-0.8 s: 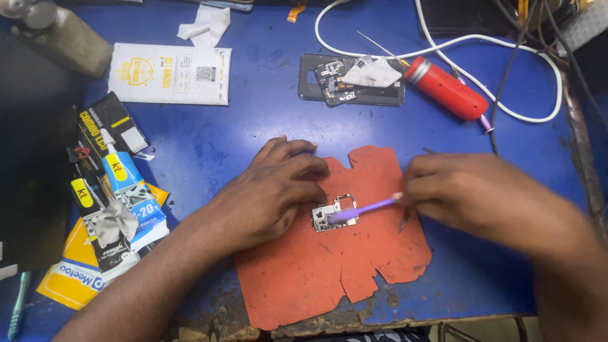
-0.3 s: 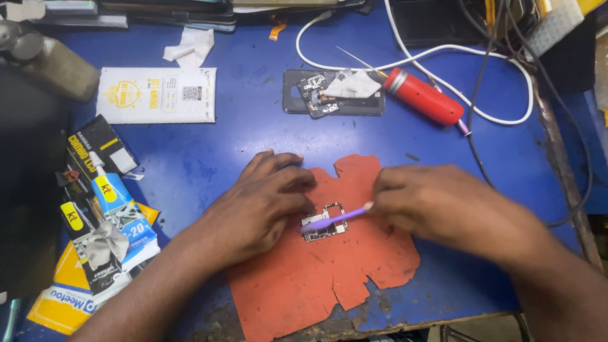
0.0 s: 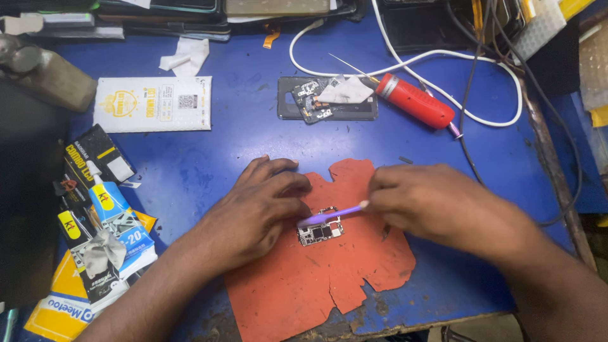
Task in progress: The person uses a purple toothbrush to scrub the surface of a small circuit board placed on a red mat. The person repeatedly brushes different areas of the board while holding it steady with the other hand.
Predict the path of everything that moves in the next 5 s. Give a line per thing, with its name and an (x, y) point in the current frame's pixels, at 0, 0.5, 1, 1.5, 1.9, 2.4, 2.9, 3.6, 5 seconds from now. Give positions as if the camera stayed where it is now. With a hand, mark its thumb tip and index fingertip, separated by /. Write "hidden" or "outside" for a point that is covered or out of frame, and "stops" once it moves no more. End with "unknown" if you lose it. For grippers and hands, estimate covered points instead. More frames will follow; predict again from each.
purple toothbrush: (333, 215) (315, 224) (340, 212) (331, 227) (347, 226) (334, 235) (338, 221) (321, 227) (331, 215)
right hand: (387, 222)/(374, 211) (380, 226)/(357, 216) (376, 216)/(371, 218) (385, 233)/(374, 224) (384, 227)/(378, 225) (395, 239)/(383, 230) (389, 229)/(371, 221) (384, 232)/(364, 221) (380, 222)/(371, 213)

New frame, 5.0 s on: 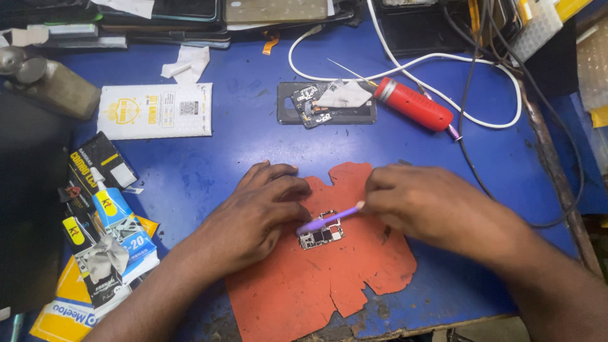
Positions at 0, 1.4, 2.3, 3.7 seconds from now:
purple toothbrush: (331, 219) (324, 222) (339, 222) (337, 241)
right hand: (380, 224)/(371, 216) (380, 228)/(370, 220) (385, 225)/(370, 216) (407, 242)/(398, 233)

